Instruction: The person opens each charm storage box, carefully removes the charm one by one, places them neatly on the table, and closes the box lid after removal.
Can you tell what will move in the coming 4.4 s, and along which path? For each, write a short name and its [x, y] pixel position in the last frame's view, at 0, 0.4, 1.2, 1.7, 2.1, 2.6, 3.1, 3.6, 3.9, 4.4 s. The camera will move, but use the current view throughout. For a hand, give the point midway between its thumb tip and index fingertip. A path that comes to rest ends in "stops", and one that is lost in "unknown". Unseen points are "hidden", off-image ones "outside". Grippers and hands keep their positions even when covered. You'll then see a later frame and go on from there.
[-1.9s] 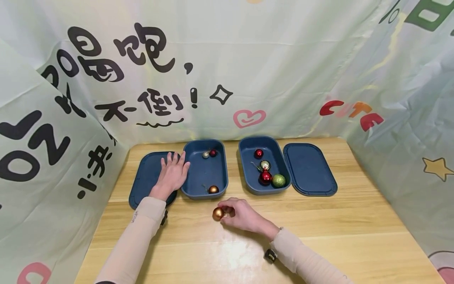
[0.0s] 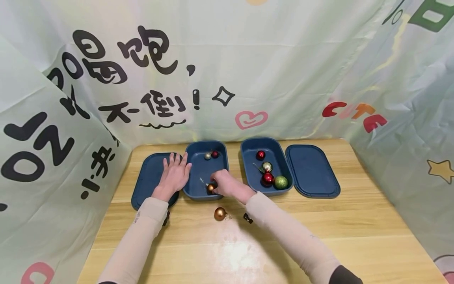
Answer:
copper ball ornament: [211, 188] [201, 189] [197, 187] [196, 186] [198, 183] [207, 182] [218, 184] [227, 194] [232, 200] [238, 205]
right hand: [215, 188] [209, 185] [201, 187] [199, 188] [203, 185] [211, 185] [223, 187] [233, 198] [237, 204] [244, 209]

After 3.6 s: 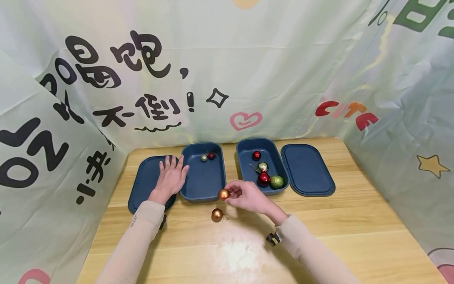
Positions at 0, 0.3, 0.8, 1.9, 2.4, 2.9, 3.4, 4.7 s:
copper ball ornament: [223, 195] [228, 200] [234, 205] [239, 213] stops
right hand: [229, 198] [233, 204] [240, 210] [244, 216] [244, 217] [245, 217] [244, 217] [237, 198]

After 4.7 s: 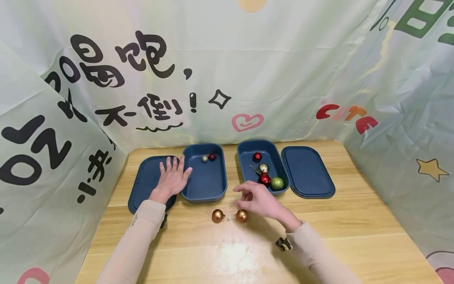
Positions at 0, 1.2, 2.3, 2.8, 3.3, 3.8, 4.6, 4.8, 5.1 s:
right hand: [238, 198] [208, 160] [207, 156] [207, 158] [206, 165] [203, 161] [204, 163] [206, 165] [208, 168]

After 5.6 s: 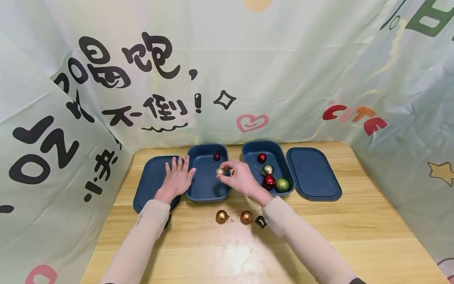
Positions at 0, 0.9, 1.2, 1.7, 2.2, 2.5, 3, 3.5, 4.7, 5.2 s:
small pale gold ball ornament: [220, 172] [237, 185] [244, 190] [254, 197] [265, 206] [267, 209] [266, 211] [266, 212] [266, 215] [266, 217]
right hand: [221, 174] [238, 187] [246, 192] [257, 200] [267, 208] [270, 211] [269, 213] stops

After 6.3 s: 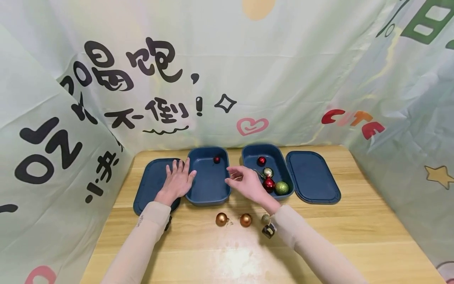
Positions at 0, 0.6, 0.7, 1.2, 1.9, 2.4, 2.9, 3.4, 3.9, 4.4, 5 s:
small dark red ball ornament: [217, 159] [217, 159] [217, 159] [217, 161] [217, 158] [216, 158] [215, 160] [212, 161] [210, 164] [208, 165] [207, 167]
right hand: [230, 175] [221, 165] [220, 164] [218, 159] [221, 155] [218, 155] [217, 159] [216, 161] [213, 164] [212, 166] [209, 167]

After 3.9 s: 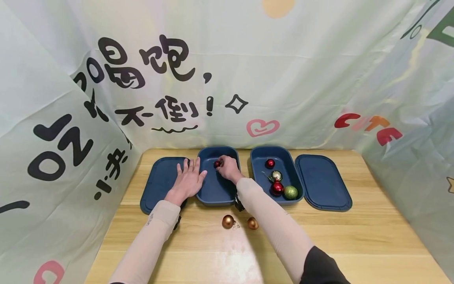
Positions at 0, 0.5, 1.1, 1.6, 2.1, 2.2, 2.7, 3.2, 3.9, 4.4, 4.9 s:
small dark red ball ornament: [218, 164] [216, 166] [214, 167] [215, 164] [219, 166] [219, 166] [227, 172] [235, 180] [254, 189] [267, 196] [280, 203]
right hand: [221, 165] [220, 166] [217, 168] [217, 165] [221, 167] [222, 167] [229, 173] [238, 182] [257, 192] [271, 199] [284, 205]

